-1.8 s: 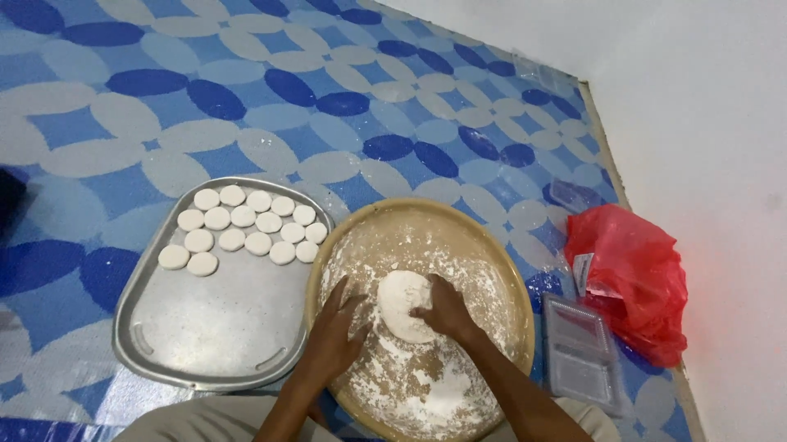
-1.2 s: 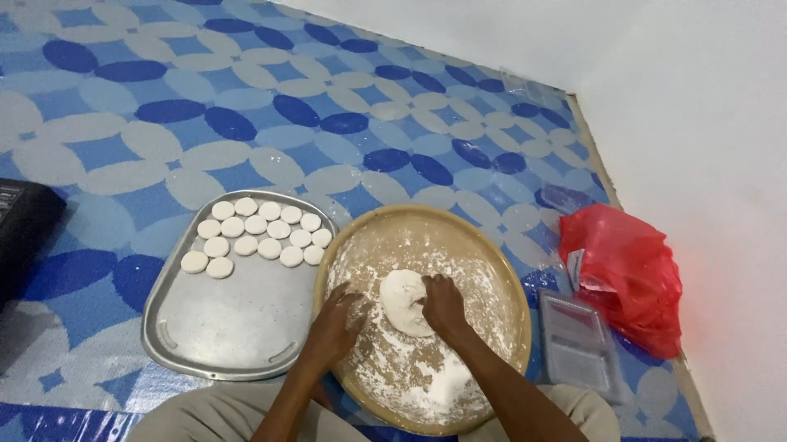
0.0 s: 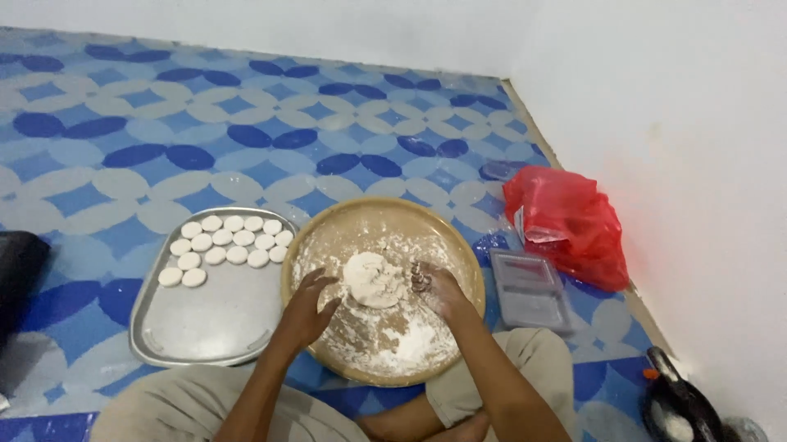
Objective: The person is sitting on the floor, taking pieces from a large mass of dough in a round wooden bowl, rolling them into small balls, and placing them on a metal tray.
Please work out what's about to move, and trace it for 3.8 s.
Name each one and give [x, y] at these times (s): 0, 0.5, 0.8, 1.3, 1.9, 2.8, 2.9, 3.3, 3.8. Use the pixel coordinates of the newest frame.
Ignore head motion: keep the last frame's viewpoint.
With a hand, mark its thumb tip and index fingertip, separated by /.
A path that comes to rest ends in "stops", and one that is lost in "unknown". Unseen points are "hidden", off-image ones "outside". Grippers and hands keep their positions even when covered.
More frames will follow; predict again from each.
small piece of white dough: [421, 279] [426, 267] [384, 235] [377, 241] [413, 235] [427, 318] [420, 317] [390, 311] hidden
left hand: [336, 303]/[335, 282] [337, 326]/[345, 310] [333, 326]/[341, 311] [335, 325]/[342, 311] [325, 310]/[336, 294] [336, 324]/[347, 313] [340, 324]/[349, 312] [387, 323]/[382, 291] [327, 309]/[339, 326]
right hand: [422, 267]/[415, 264] [422, 262]/[422, 258] [383, 243]/[388, 231] [375, 247]/[380, 236] [407, 232]/[411, 229] [445, 295]/[434, 311] [453, 292]/[442, 307] [423, 295]/[383, 297] [411, 295]/[380, 301]

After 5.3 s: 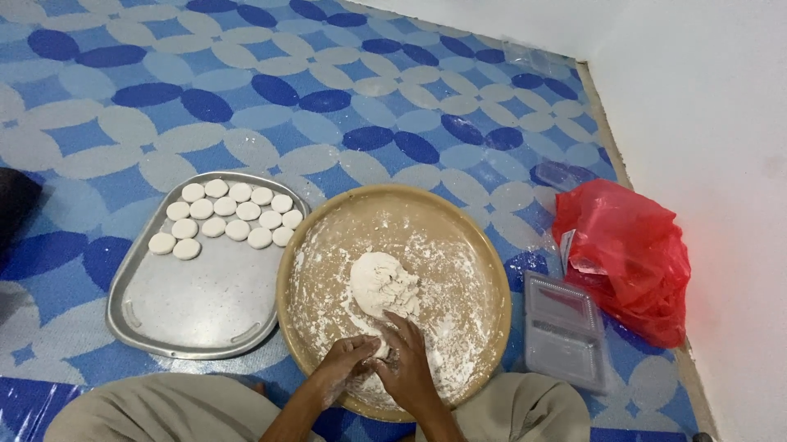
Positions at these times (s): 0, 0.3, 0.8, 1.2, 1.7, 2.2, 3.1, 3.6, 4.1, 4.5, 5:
small piece of white dough: [381, 349] [389, 363] [392, 360] [381, 348] [378, 349] [376, 343] [379, 347] [385, 351] [387, 357] [380, 352] [380, 350]
left hand: [377, 344]/[381, 347] [394, 365]/[390, 370] [391, 362]/[394, 358] [385, 353]/[385, 352] [384, 351]/[380, 347] [382, 346]/[383, 344] [383, 343]/[367, 336] [382, 344]/[388, 355] [386, 349]/[383, 360] [378, 343]/[384, 356] [391, 359]/[391, 359]
right hand: [374, 364]/[375, 324] [370, 361]/[384, 314] [379, 363]/[374, 328] [373, 365]/[374, 326] [377, 365]/[376, 331] [379, 362]/[377, 332] [376, 362]/[380, 334] [377, 364]/[377, 342] [368, 369]/[382, 352] [378, 365]/[376, 344] [384, 364]/[373, 336]

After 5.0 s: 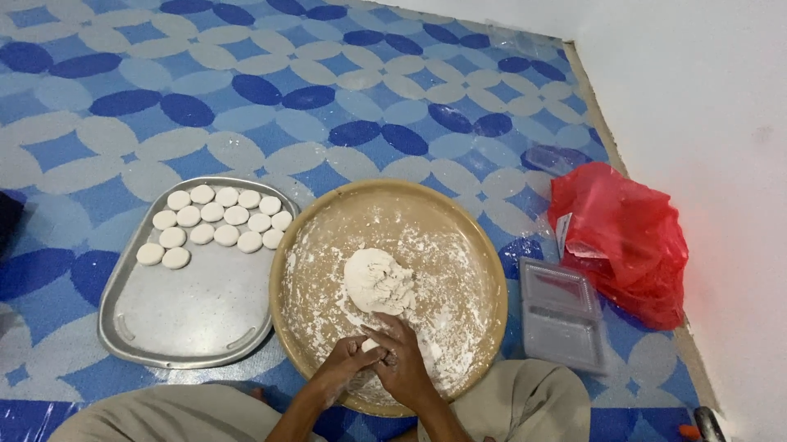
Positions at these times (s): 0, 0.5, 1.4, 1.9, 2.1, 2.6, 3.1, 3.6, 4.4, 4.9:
small piece of white dough: [371, 346] [380, 362] [378, 364] [383, 356] [374, 351] [380, 358] [363, 336] [416, 315] [418, 323] [418, 327]
left hand: [382, 354]/[383, 354] [388, 373]/[382, 379] [379, 358]/[378, 366] [382, 359]/[379, 359] [374, 354]/[372, 346] [383, 360]/[384, 367] [366, 340]/[367, 340] [362, 338]/[362, 330] stops
right hand: [375, 360]/[363, 333] [359, 381]/[356, 334] [356, 374]/[357, 338] [378, 360]/[362, 326] [367, 366]/[363, 322] [368, 366]/[359, 333] [373, 356]/[368, 319] [417, 326]/[421, 304] [416, 326]/[454, 293] [418, 339]/[417, 313]

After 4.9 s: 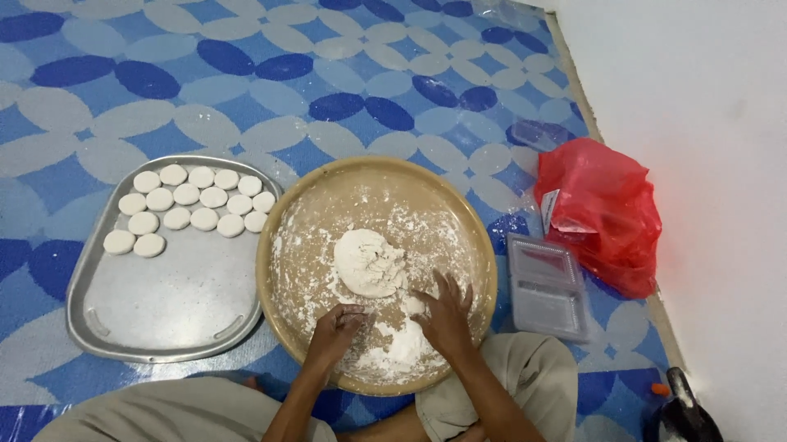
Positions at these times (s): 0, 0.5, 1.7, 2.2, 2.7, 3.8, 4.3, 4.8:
small piece of white dough: [414, 306] [372, 317] [369, 321] [369, 321] [367, 322] [426, 308] stops
left hand: [359, 322]/[363, 312] [373, 319]/[378, 319] [374, 322]/[367, 307] [375, 325]/[377, 323] [369, 331]/[371, 321] [348, 311]/[346, 302] [349, 310]/[350, 297] [351, 318]/[354, 304]
right hand: [414, 317]/[413, 292] [378, 335]/[374, 306] [372, 340]/[370, 307] [371, 337]/[370, 307] [378, 341]/[369, 306] [436, 299]/[431, 294] [455, 290]/[447, 311] [436, 303]/[430, 295]

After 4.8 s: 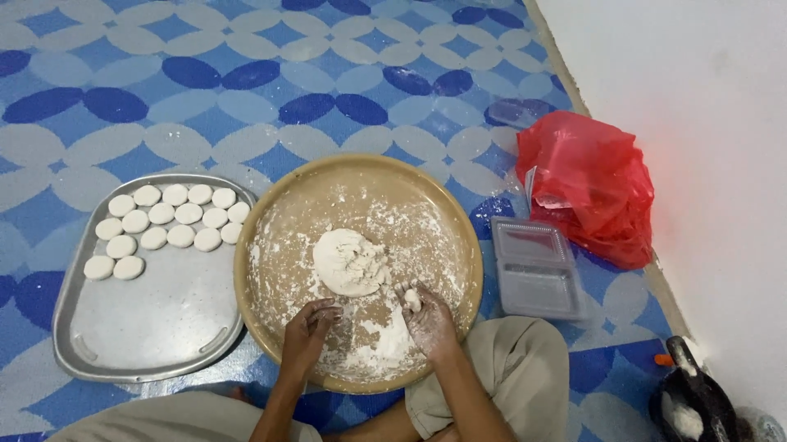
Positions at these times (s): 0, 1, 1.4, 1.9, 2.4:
left hand: [331, 318]/[334, 303] [326, 285]/[337, 279] [352, 297]/[358, 284] [315, 301]/[324, 291] [303, 303]/[313, 293]
right hand: [421, 295]/[416, 287] [420, 308]/[415, 291] [435, 288]/[412, 294] [394, 306]/[397, 293] [344, 341]/[367, 294]

